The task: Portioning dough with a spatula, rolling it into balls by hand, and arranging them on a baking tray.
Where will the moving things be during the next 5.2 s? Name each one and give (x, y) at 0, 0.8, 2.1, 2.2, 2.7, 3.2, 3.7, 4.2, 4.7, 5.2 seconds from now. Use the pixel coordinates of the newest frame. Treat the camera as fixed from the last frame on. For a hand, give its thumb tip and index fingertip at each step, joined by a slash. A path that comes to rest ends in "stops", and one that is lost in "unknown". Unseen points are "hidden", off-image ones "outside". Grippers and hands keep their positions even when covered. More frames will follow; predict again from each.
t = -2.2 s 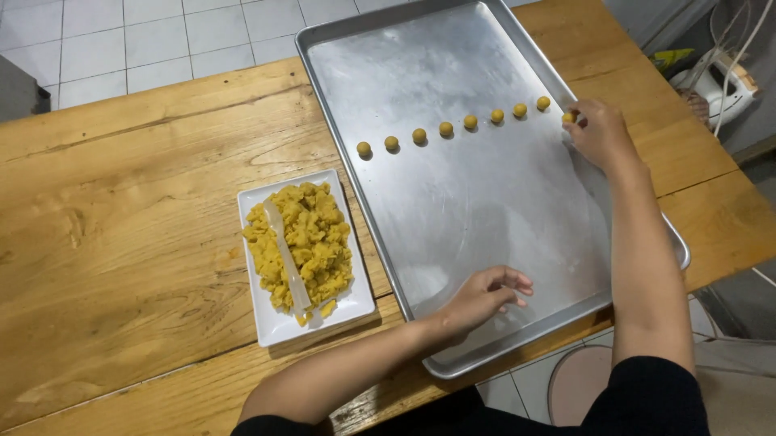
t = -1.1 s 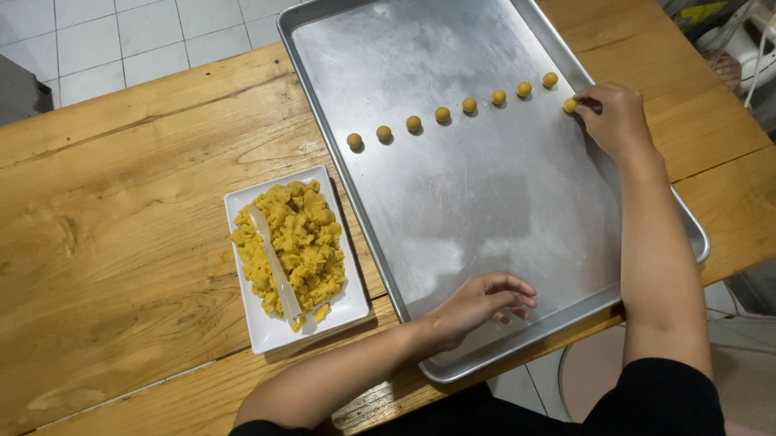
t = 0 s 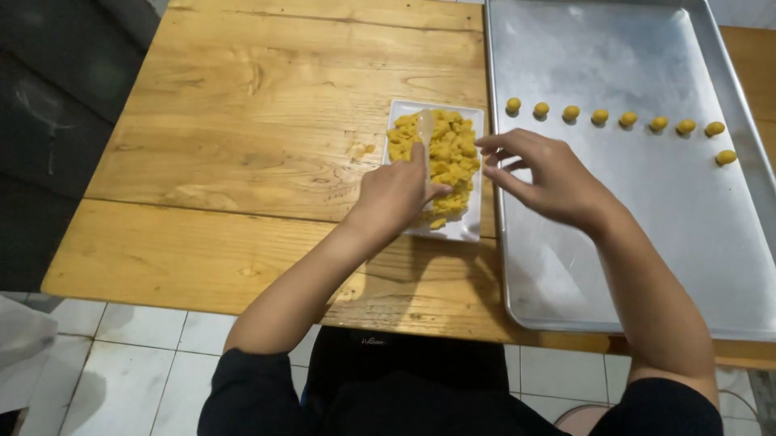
translucent plastic spoon: (424, 140) (400, 105) (413, 136) (414, 136) (412, 135) (407, 131) (404, 127) (403, 126) (406, 127) (410, 134)
yellow dough ball: hidden hidden hidden hidden hidden hidden (459, 124) (456, 133) (449, 132) (454, 153)
left hand: (453, 197)/(420, 163) (397, 151)/(392, 113) (395, 165)/(404, 148) (396, 165)/(405, 147) (395, 163)/(405, 145) (391, 158)/(400, 143) (387, 155)/(397, 138) (384, 155)/(396, 140) (384, 154)/(395, 140) (395, 161)/(405, 145)
right hand: (485, 173)/(479, 149) (436, 158)/(450, 139) (450, 151)/(439, 132) (448, 145)/(436, 131) (456, 151)/(441, 131) (451, 136)/(435, 140) (451, 137)/(445, 109) (461, 126)/(444, 117) (458, 136)/(440, 123) (455, 152)/(438, 146)

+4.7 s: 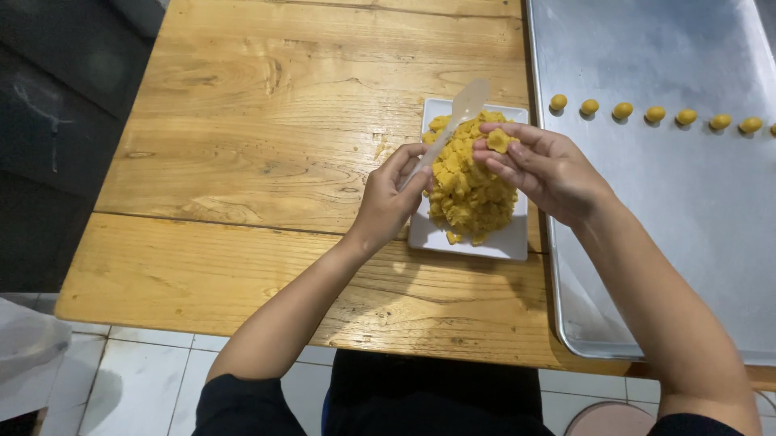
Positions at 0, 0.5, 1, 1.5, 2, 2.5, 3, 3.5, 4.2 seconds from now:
translucent plastic spoon: (445, 133) (450, 141) (449, 139) (450, 142) (458, 150) (474, 171) (467, 190) (467, 206) (475, 213)
yellow dough ball: (498, 142) (505, 167) (506, 169) (509, 169) (514, 173) (552, 156) (508, 176) (506, 192) (520, 193)
left hand: (427, 169)/(438, 152) (438, 176)/(448, 157) (432, 173)/(443, 156) (433, 175)/(444, 159) (443, 182)/(454, 166) (450, 200)/(459, 180) (447, 212)/(457, 195) (451, 223)/(459, 204) (459, 230)/(467, 210)
right hand: (510, 147)/(486, 130) (507, 166)/(485, 158) (511, 168)/(488, 159) (513, 170)/(493, 156) (504, 180)/(491, 169) (539, 169)/(530, 125) (510, 177)/(499, 156) (504, 201)/(497, 178) (509, 202)/(501, 183)

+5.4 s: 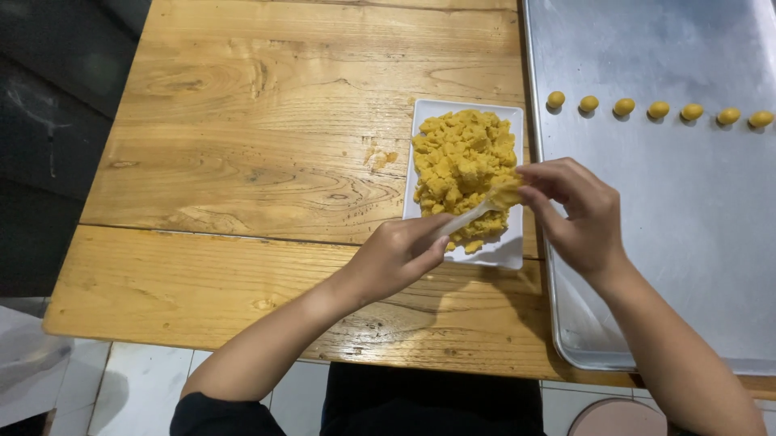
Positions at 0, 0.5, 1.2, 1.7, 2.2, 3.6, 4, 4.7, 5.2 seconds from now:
translucent plastic spoon: (464, 218) (462, 215) (450, 192) (466, 218) (475, 225) hidden hidden hidden (469, 230)
yellow dough ball: (507, 194) (503, 190) (488, 162) (507, 188) (512, 187) hidden hidden hidden hidden
left hand: (448, 245)/(454, 218) (444, 241)/(452, 220) (430, 222)/(439, 199) (449, 243)/(458, 216) (451, 253)/(463, 226) (529, 98)/(540, 63) (459, 81)/(518, 34) (452, 90)/(533, 63) (410, 213)/(418, 129)
right hand: (519, 186)/(518, 167) (537, 166)/(525, 165) (489, 217)/(489, 218) (497, 205)/(523, 166) (507, 190)/(509, 171) (576, 205)/(645, 79) (437, 202)/(436, 80) (420, 269)/(376, 161) (451, 224)/(418, 128)

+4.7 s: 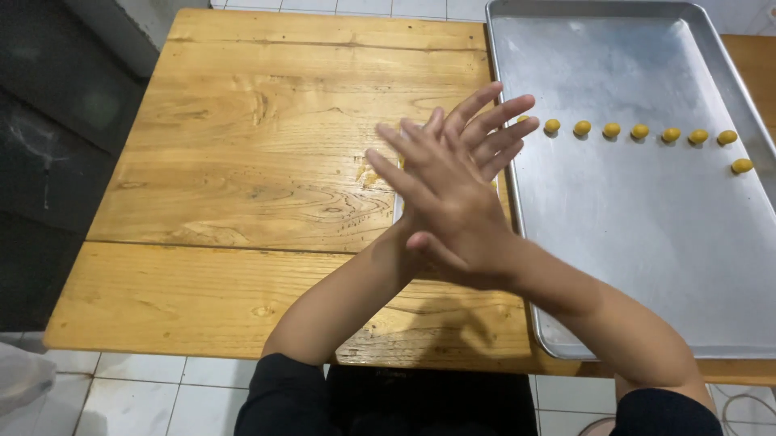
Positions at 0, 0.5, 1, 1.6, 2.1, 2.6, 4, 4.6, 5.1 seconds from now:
left hand: (433, 108)/(498, 87) (402, 211)/(406, 139) (500, 142)/(549, 122) (484, 131)/(553, 121) (502, 174)/(565, 149) (502, 146)/(555, 116) (471, 173)/(533, 119) (514, 148)/(553, 128) (498, 137)/(548, 123)
right hand: (411, 239)/(373, 158) (435, 205)/(406, 133) (450, 183)/(420, 108) (422, 266)/(378, 188) (447, 216)/(409, 137) (451, 202)/(423, 109) (451, 222)/(429, 135) (480, 180)/(467, 84) (463, 203)/(452, 105)

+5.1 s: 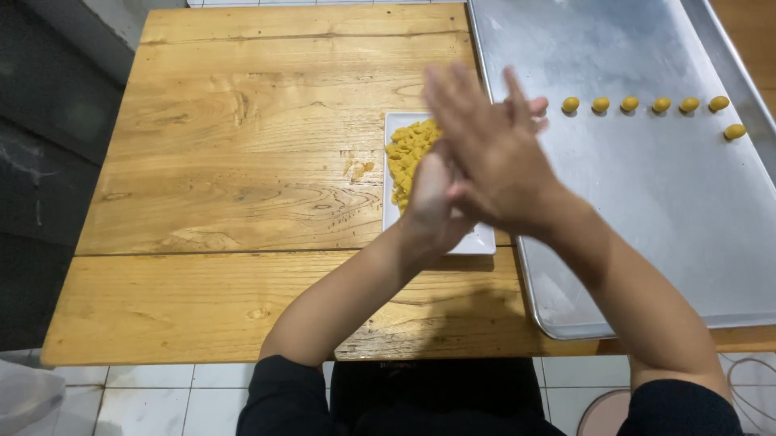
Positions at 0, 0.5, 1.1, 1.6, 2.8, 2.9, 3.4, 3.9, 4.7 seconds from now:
yellow dough ball: hidden hidden hidden (472, 168) (533, 181) (532, 182) (526, 187) (524, 187) (529, 193)
left hand: (477, 119)/(527, 100) (426, 112)/(499, 82) (513, 152)/(538, 117) (470, 108)/(515, 107) (527, 184)/(547, 156) (527, 184)/(543, 157) (523, 187)/(543, 158) (518, 185)/(544, 161) (524, 195)/(549, 149)
right hand: (442, 190)/(426, 89) (411, 244)/(377, 151) (430, 192)/(408, 91) (463, 185)/(473, 156) (514, 169)/(541, 167) (518, 167)/(534, 164) (512, 179)/(537, 169) (511, 178)/(528, 171) (523, 200)/(517, 175)

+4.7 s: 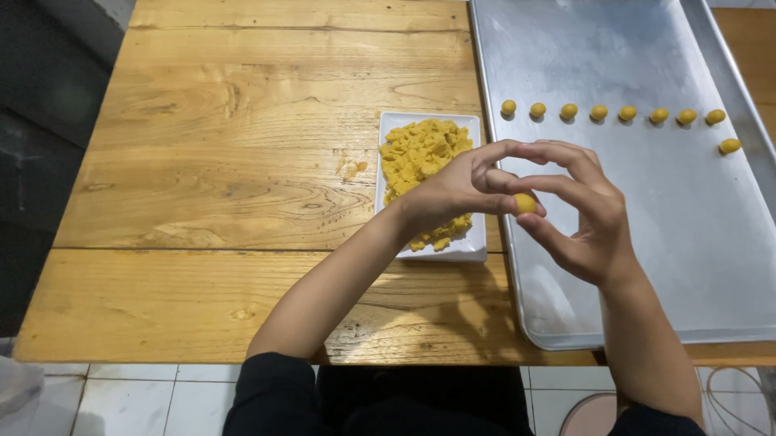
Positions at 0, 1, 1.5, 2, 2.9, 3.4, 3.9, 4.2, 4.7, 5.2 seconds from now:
translucent plastic spoon: hidden (428, 192) (428, 192) (428, 192) (428, 192) (428, 183) (384, 156) (395, 175) (392, 175) (396, 185)
yellow dough ball: (524, 205) (700, 145) (696, 144) stops
left hand: (519, 208)/(546, 160) (653, 280)/(646, 246) (646, 282)/(646, 253) (647, 285)/(649, 259) (495, 216)/(503, 225) (418, 211)/(406, 191) (389, 187)/(392, 188) (397, 200)/(403, 197) (394, 203)/(400, 203) (400, 205)/(407, 209)
right hand: (517, 212)/(512, 185) (688, 152)/(701, 138) (677, 154)/(705, 132) (697, 154)/(707, 145) (613, 148)/(601, 131) (466, 151)/(454, 149) (426, 186)/(412, 166) (425, 184)/(412, 172) (431, 171)/(422, 167) (439, 177)/(420, 172)

